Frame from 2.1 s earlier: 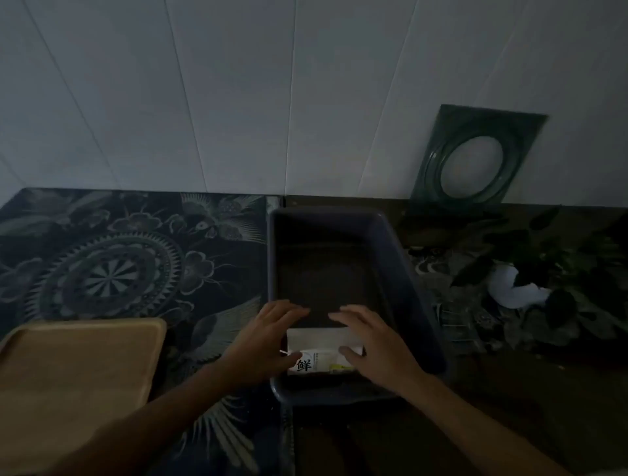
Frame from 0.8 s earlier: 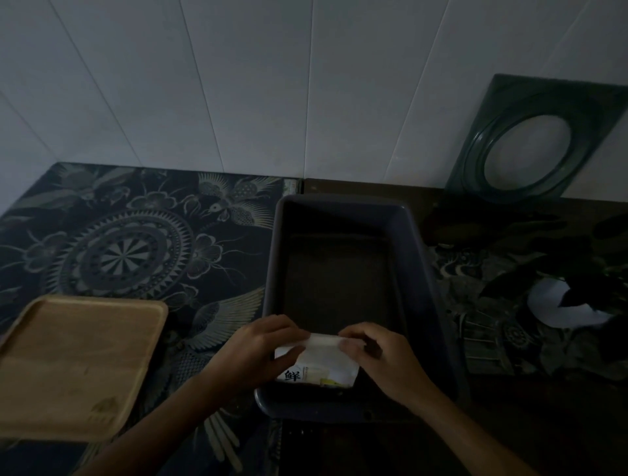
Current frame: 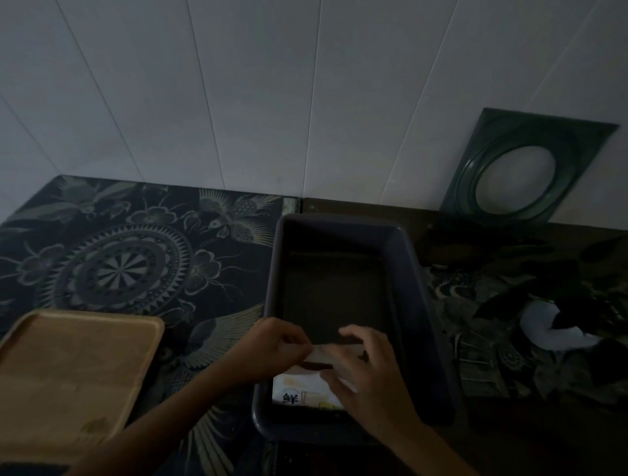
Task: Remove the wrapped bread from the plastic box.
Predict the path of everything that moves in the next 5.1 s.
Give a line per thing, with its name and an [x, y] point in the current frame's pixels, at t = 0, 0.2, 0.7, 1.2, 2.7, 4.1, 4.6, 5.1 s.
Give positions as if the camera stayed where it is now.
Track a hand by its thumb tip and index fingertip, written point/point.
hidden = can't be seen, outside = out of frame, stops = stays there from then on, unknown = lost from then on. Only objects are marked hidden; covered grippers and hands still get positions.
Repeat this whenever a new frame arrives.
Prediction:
white paper bread bag: [309, 381] [308, 375] [315, 365] [313, 372] [315, 362] [314, 366] [304, 380] [304, 380]
bread slice: hidden hidden hidden hidden hidden hidden [300, 387] [338, 371]
left hand: [309, 345]/[312, 351] [311, 333]/[315, 338] [307, 315]/[310, 314] [308, 331]/[311, 331] [307, 320]/[311, 320] [307, 323]/[312, 320] [304, 323]/[309, 320] [297, 329]/[306, 320]
right hand: [324, 376]/[325, 349] [318, 380]/[316, 373] [315, 449]/[316, 441] [312, 421]/[316, 424] [288, 395]/[302, 338] [309, 392]/[306, 343] [308, 378]/[300, 330] [347, 353]/[345, 309]

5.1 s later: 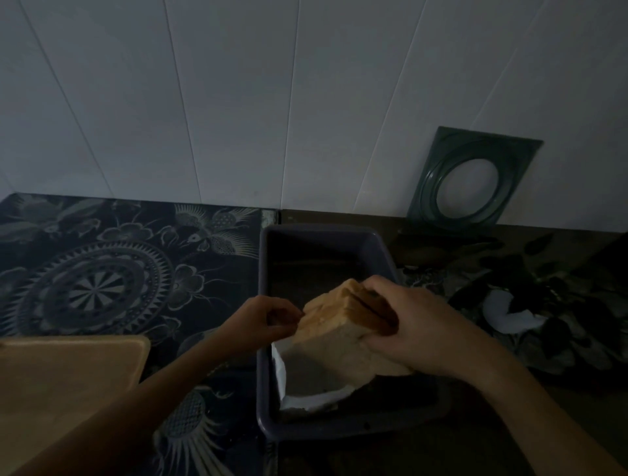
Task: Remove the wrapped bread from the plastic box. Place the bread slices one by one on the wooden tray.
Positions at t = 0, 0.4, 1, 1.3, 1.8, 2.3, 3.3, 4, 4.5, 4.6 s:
white paper bread bag: [304, 378] [318, 376] stops
bread slice: [348, 353] [364, 342] [349, 353] [359, 370] [319, 412] [186, 415] [16, 432] [44, 440] stops
left hand: [297, 328]/[305, 318] [298, 361]/[315, 287] [318, 369]/[322, 318] [323, 383]/[324, 334] [281, 422]/[278, 364] [156, 434]/[165, 370] outside/[19, 421] [23, 452]/[41, 436] [13, 469]/[35, 436] [14, 466]/[35, 437]
right hand: [354, 337]/[349, 299] [378, 325]/[373, 283] [371, 340]/[365, 297] [375, 350]/[373, 314] [338, 391]/[325, 341] [217, 398]/[218, 344] [59, 426]/[68, 418] [72, 431]/[96, 417] [74, 433]/[91, 426] [74, 435]/[90, 424]

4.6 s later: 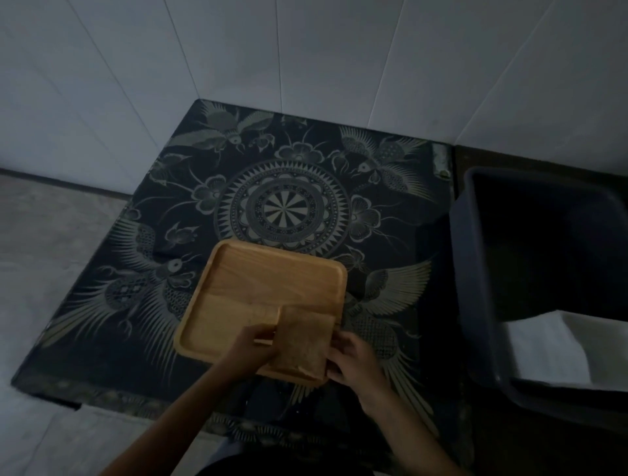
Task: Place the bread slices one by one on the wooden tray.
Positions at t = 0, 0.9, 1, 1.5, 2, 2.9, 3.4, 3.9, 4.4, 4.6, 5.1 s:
bread slice: [302, 341] [235, 316] [223, 312] [211, 322] [215, 325] stops
bread slice: hidden hidden hidden [297, 337] [297, 337] [297, 337] [297, 337] [303, 339] [297, 333] [287, 323] [246, 278]
left hand: [275, 352]/[278, 331] [212, 314]/[215, 307] [200, 313]/[202, 304] [184, 321]/[188, 313] [185, 323]/[193, 311] [235, 309]/[238, 290] [284, 331]/[282, 314] [282, 335]/[279, 326] [277, 325]/[280, 317] [265, 311]/[268, 302] [229, 265]/[230, 260]
right hand: [321, 343]/[326, 335] [255, 317]/[267, 308] [244, 312]/[254, 304] [232, 321]/[242, 314] [235, 322]/[248, 313] [276, 317]/[291, 296] [334, 338]/[343, 324] [322, 344]/[330, 336] [315, 332]/[319, 330] [308, 322]/[312, 319] [270, 280]/[276, 279]

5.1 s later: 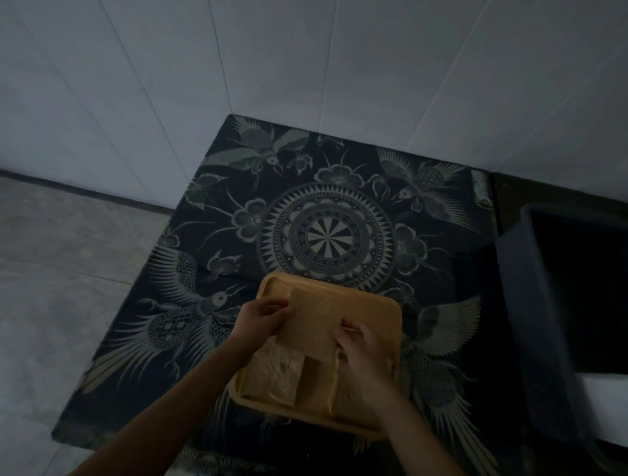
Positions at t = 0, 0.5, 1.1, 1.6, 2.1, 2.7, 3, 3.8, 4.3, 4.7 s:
bread slice: [312, 325] [294, 308] stops
bread slice: [355, 393] [355, 393] [355, 393] [355, 393] [355, 393] [355, 393] [363, 387] [359, 389] [365, 384] [373, 359]
left hand: [291, 309]/[290, 303] [274, 299]/[273, 290] [268, 298]/[271, 290] [267, 299]/[272, 297] [278, 310]/[277, 295] [331, 364]/[328, 352] [338, 386]/[336, 371] [336, 388]/[336, 370] [344, 374]/[344, 361] [353, 348]/[355, 339]
right hand: [334, 326]/[339, 323] [314, 307]/[319, 306] [311, 311]/[316, 303] [311, 314]/[316, 305] [342, 320]/[348, 306] [391, 366]/[394, 359] [383, 381]/[388, 374] [376, 393]/[383, 385] [376, 384]/[380, 380] [391, 359]/[392, 356]

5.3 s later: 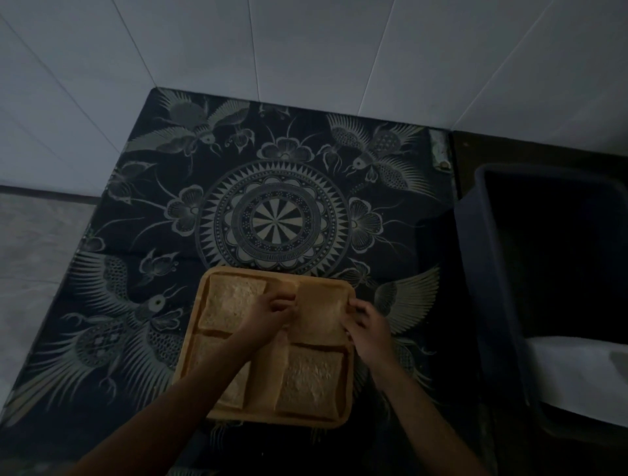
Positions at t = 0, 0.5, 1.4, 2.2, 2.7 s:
left hand: [297, 310]/[300, 300] [296, 310]/[300, 298] [290, 381]/[291, 353] [294, 338]/[283, 314] [296, 343]/[291, 322]
right hand: [341, 310]/[347, 301] [342, 316]/[346, 303] [339, 369]/[345, 349] [342, 345]/[351, 324] [336, 340]/[346, 321]

